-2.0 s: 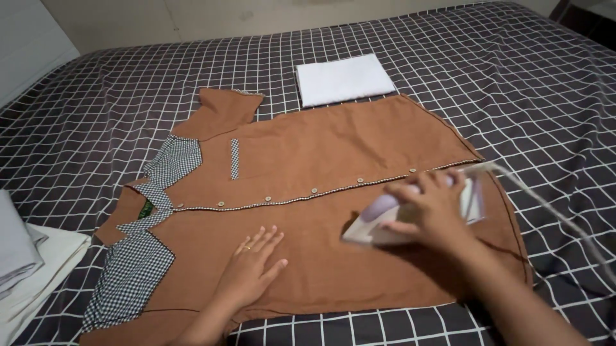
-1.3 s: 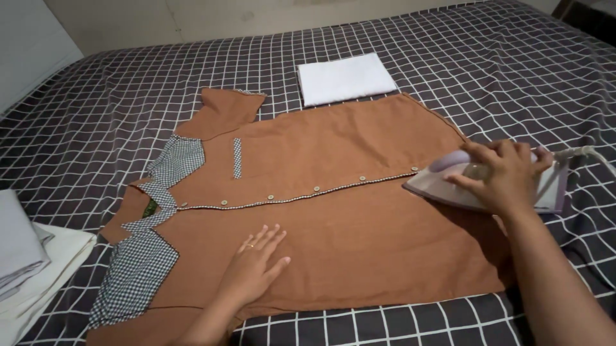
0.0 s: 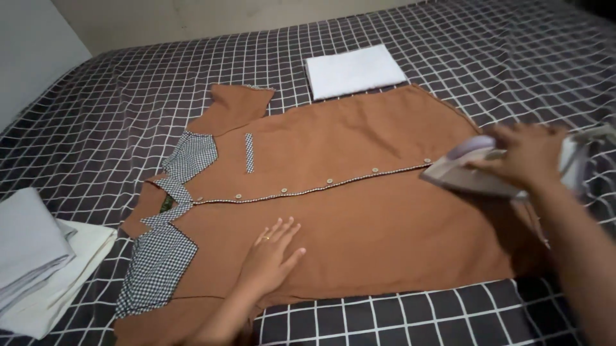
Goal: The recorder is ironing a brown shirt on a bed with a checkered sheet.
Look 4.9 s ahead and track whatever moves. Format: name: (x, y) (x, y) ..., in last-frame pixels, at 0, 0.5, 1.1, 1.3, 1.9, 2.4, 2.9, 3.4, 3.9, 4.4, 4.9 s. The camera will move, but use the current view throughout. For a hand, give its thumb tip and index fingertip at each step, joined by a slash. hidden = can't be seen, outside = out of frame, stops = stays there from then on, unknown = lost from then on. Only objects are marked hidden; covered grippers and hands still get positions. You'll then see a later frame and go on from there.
white and purple clothes iron: (502, 169) (381, 205) (530, 171) (538, 176) (414, 241) (533, 210) (432, 251) (516, 228) (398, 256) (374, 248) (456, 232)
left hand: (302, 251)/(296, 225) (300, 250)/(292, 223) (301, 250)/(294, 224) (301, 250)/(293, 224) (299, 249)/(293, 225) (298, 249)/(291, 224) (290, 254)/(286, 225) (289, 255)/(285, 227) (249, 270)/(249, 239) (210, 276)/(210, 247) (189, 278)/(185, 253)
right hand: (466, 167)/(489, 137) (348, 211)/(358, 180) (486, 166)/(513, 136) (495, 169)/(523, 142) (381, 247)/(393, 213) (496, 206)/(516, 175) (393, 257)/(412, 224) (481, 233)/(504, 201) (359, 266)/(375, 228) (339, 254)/(352, 215) (431, 227)/(445, 202)

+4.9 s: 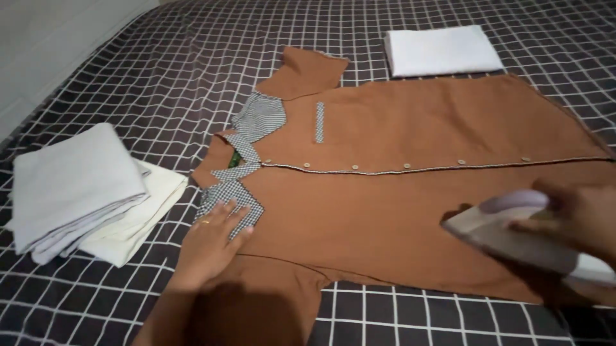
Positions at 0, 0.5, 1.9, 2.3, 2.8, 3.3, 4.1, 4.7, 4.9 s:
white and purple clothes iron: (534, 235) (313, 226) (243, 194) (259, 218) (252, 197) (281, 215) (295, 214) (303, 215) (326, 231)
left hand: (248, 230)/(245, 206) (208, 214)/(194, 211) (181, 216)/(181, 196) (181, 234)/(177, 219) (208, 229)/(204, 229) (212, 230)/(198, 207) (215, 230)/(199, 204) (222, 228)/(203, 204) (229, 219)/(209, 210)
right hand: (505, 226)/(525, 202) (281, 237)/(297, 206) (207, 193)/(224, 168) (227, 232)/(227, 191) (220, 196)/(236, 166) (249, 219)/(269, 192) (262, 221)/(281, 190) (273, 217)/(290, 188) (291, 236)/(306, 204)

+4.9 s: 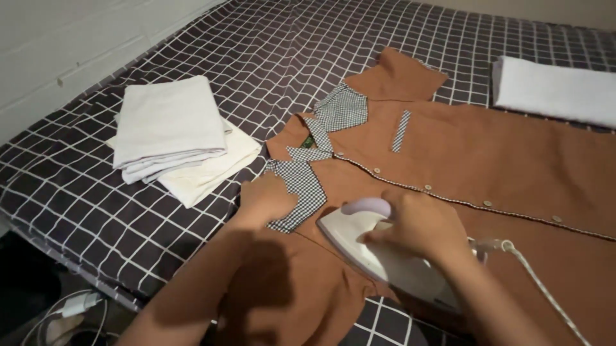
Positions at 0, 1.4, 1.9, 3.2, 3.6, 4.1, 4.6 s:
white and purple clothes iron: (398, 248) (391, 198) (407, 218) (416, 223) (414, 221) (405, 204) (411, 232)
left hand: (297, 199)/(280, 184) (312, 189)/(307, 162) stops
right hand: (362, 240)/(383, 213) (361, 182)/(390, 164) (375, 202)/(386, 179) (386, 203)/(391, 180) (380, 206)/(408, 185) (377, 187)/(399, 168) (376, 223)/(400, 199)

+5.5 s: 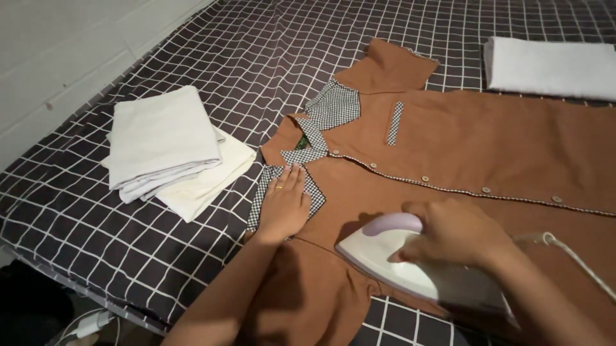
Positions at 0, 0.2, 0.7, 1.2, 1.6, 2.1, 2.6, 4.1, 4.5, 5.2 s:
white and purple clothes iron: (424, 258) (413, 250) (417, 257) (562, 327) (429, 230) (463, 257) outside outside (565, 241) outside
left hand: (305, 195)/(299, 169) (304, 194)/(298, 169) (302, 194)/(295, 167) (315, 198)/(304, 165) (346, 199)/(341, 172) (349, 201)/(348, 178) (345, 203)/(344, 180) (358, 205)/(357, 180) stops
right hand: (389, 257)/(404, 224) (377, 252)/(394, 218) (382, 259)/(402, 225) (513, 313)/(525, 275) (397, 214)/(417, 194) (430, 241)/(450, 216) outside outside (526, 228)/(548, 201) outside

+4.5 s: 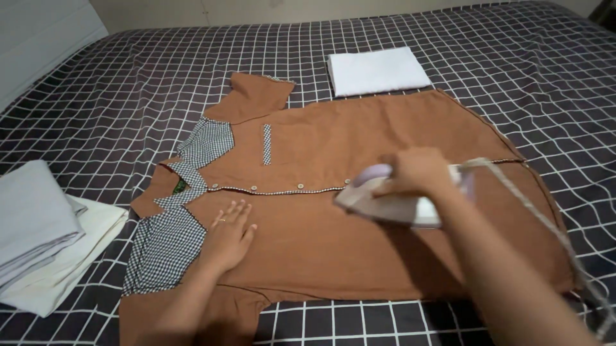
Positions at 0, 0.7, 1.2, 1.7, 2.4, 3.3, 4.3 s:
white and purple clothes iron: (405, 197) (515, 193) (417, 197) (353, 204) (458, 203) (426, 207) (346, 224)
right hand: (378, 197)/(387, 171) (492, 184)/(504, 159) (388, 197)/(398, 173) (324, 209)/(338, 183) (440, 197)/(446, 172) (397, 205)/(411, 177) (320, 229)/(329, 202)

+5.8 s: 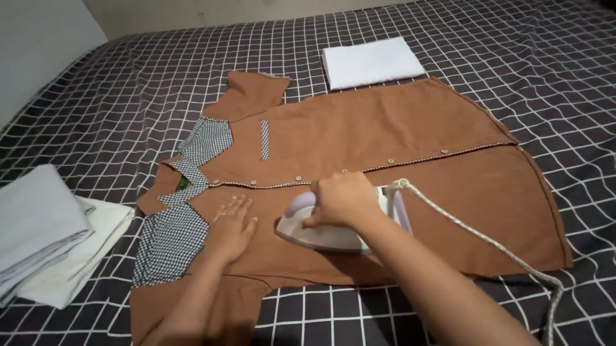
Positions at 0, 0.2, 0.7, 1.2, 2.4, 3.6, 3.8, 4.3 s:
white and purple clothes iron: (342, 221) (371, 215) (513, 216) (358, 245) (386, 236) (220, 217) (210, 210) (231, 226)
left hand: (253, 219)/(247, 199) (252, 218)/(246, 198) (252, 218)/(247, 199) (251, 221)/(247, 201) (219, 229)/(215, 210) (170, 238)/(155, 222) (170, 244)/(157, 226) (172, 245)/(154, 226)
right hand: (308, 229)/(326, 203) (342, 218)/(362, 192) (492, 211)/(498, 187) (329, 253)/(338, 224) (362, 248)/(359, 215) (186, 223)/(199, 192) (174, 209)/(190, 181) (198, 241)/(210, 207)

